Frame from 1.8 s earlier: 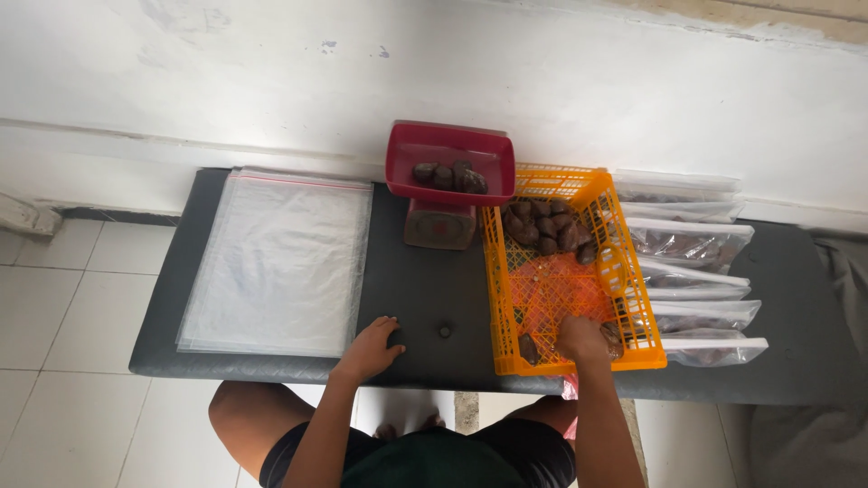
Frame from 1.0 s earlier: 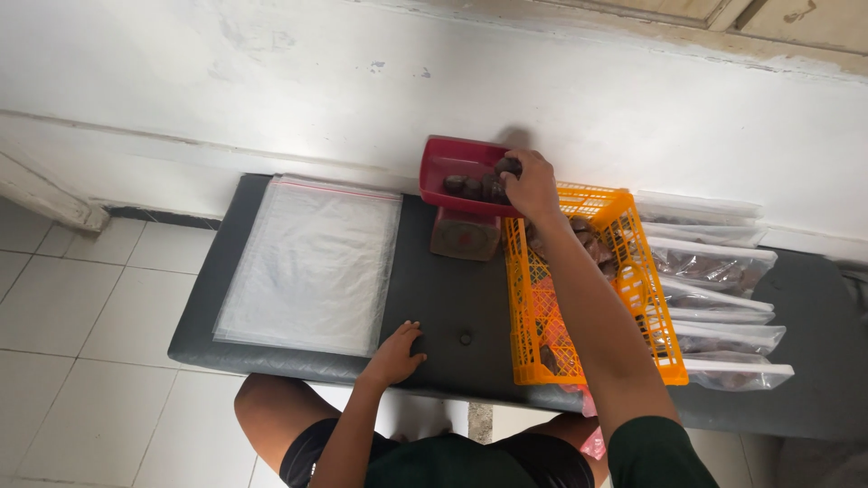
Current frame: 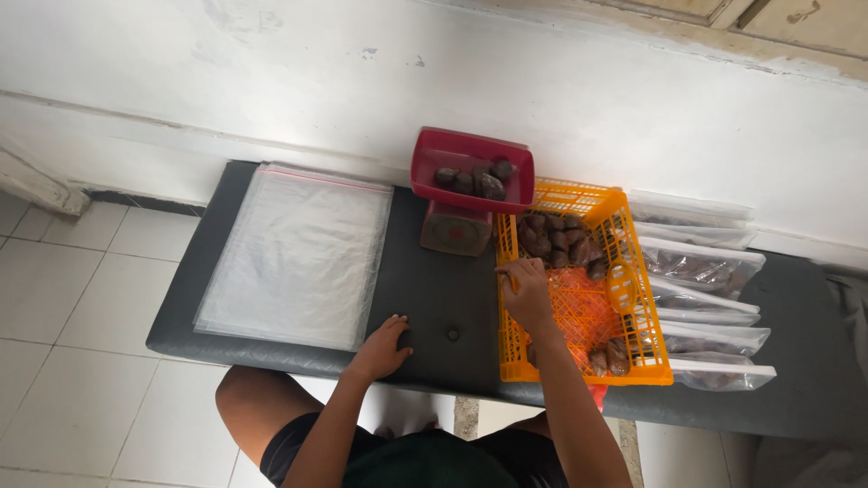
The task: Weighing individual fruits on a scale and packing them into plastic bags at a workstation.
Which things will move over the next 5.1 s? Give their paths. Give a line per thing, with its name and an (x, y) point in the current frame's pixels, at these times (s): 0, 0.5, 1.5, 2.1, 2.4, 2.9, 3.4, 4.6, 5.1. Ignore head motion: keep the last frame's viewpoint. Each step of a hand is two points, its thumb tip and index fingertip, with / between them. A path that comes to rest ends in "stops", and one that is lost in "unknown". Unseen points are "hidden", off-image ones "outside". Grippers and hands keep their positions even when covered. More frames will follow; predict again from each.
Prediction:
left hand: (411, 351)/(409, 331) (412, 353)/(409, 330) (420, 348)/(413, 322) (386, 317)/(392, 303) (375, 315)/(365, 300) (360, 310)/(358, 311) (364, 344)/(355, 332) (357, 349)/(354, 342) (332, 305)/(330, 299)
right hand: (507, 272)/(496, 274) (505, 272)/(497, 274) (507, 269)/(499, 273) (506, 272)/(497, 276) (491, 282)/(493, 275) (423, 358)/(420, 348) (423, 354)/(421, 345) (440, 341)/(439, 334) (440, 339)/(437, 329)

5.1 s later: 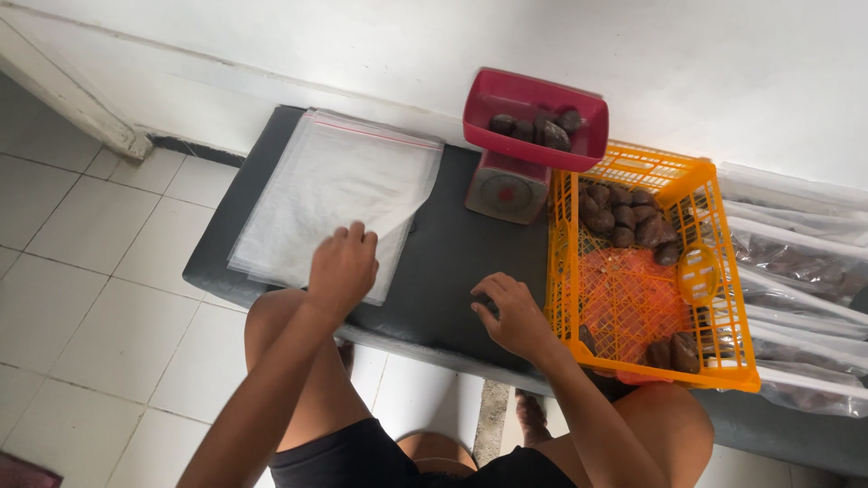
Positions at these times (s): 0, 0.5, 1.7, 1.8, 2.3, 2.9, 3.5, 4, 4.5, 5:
clear plastic zip bag: (346, 197) (341, 209) (375, 212) (378, 211) (381, 214) (373, 213) (362, 211) (368, 213) (373, 211) (381, 223)
left hand: (363, 257)/(362, 250) (251, 150)/(287, 171) (400, 289)/(400, 288) (400, 290)/(401, 290) (360, 293)/(367, 288) (294, 287)/(290, 281) (276, 280)/(271, 274) (285, 277)/(286, 271) (300, 273)/(298, 267) (305, 275)/(307, 268)
right hand: (477, 308)/(474, 296) (410, 233)/(424, 161) (449, 281)/(457, 264) (447, 281)/(453, 268) (450, 286)/(454, 270) (442, 283)/(450, 276) (440, 274)/(443, 270) (441, 274)/(444, 267) (441, 278)/(438, 268) (442, 278)/(440, 258)

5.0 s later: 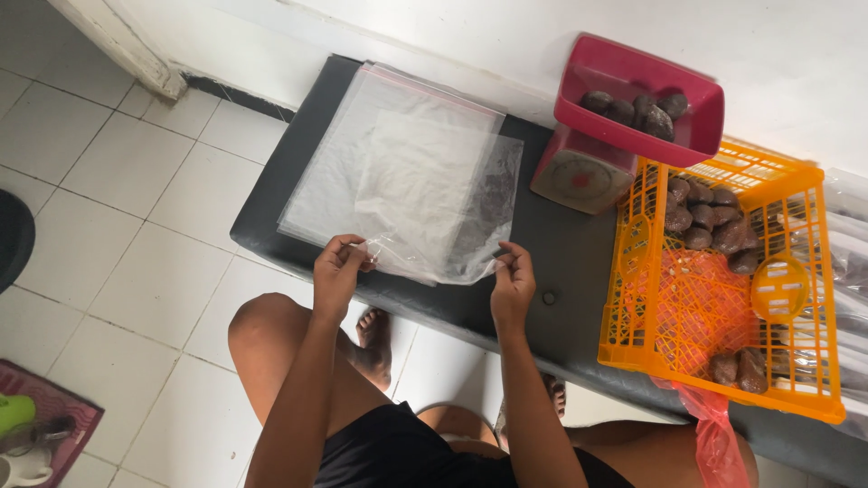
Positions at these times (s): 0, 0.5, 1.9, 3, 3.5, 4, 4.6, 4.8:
left hand: (363, 249)/(364, 241) (350, 261)/(338, 239) (339, 237)/(333, 237) (349, 233)/(348, 238) (355, 246)/(354, 234) (376, 255)/(372, 245) (366, 255)/(354, 240) (356, 243)/(346, 235)
right hand: (503, 264)/(503, 244) (524, 275)/(527, 243) (522, 256)/(519, 254) (527, 258)/(529, 255) (527, 260)/(527, 248) (523, 259)/(524, 243) (518, 273)/(531, 250) (520, 267)/(528, 249)

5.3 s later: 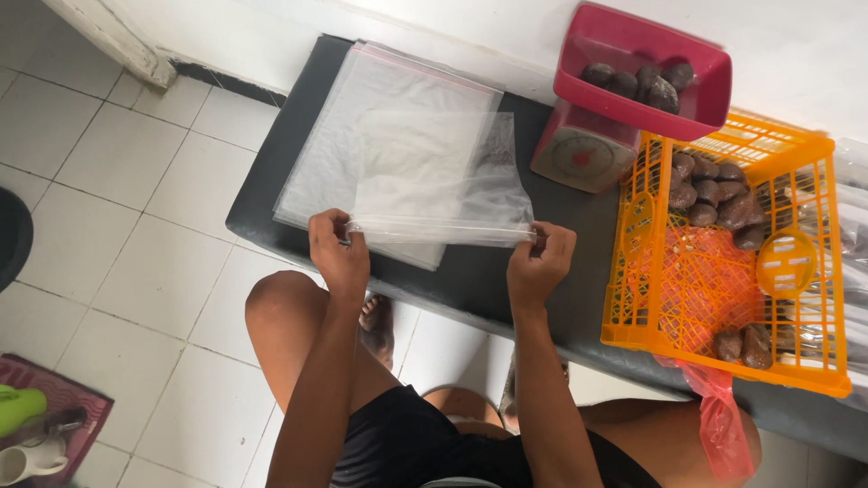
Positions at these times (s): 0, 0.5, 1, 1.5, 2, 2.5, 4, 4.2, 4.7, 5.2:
clear plastic zip bag: (438, 178) (436, 183) (441, 222) (458, 215) (461, 207) (449, 203) (460, 203) (459, 204) (459, 201) (451, 201)
left hand: (348, 228)/(344, 216) (365, 239)/(363, 222) (358, 248)/(355, 236) (388, 259)/(391, 258) (390, 263)/(389, 238) (360, 238)/(366, 211) (370, 244)/(372, 229) (370, 246)/(371, 231) (368, 246)/(371, 227) (361, 254)/(367, 234)
right hand: (537, 237)/(535, 226) (529, 241)/(526, 225) (530, 245)/(541, 237) (545, 252)/(541, 231) (523, 282)/(524, 255) (497, 283)/(504, 266) (531, 274)/(530, 265) (533, 273)/(532, 263) (534, 273)/(535, 261) (525, 273)/(524, 258)

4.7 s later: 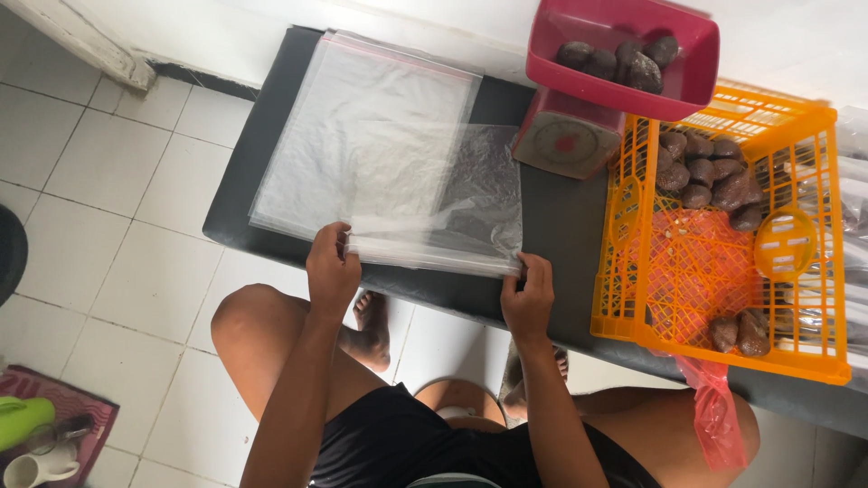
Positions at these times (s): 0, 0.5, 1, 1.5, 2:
left hand: (346, 248)/(347, 228) (340, 256)/(344, 235) (342, 251)/(336, 241) stops

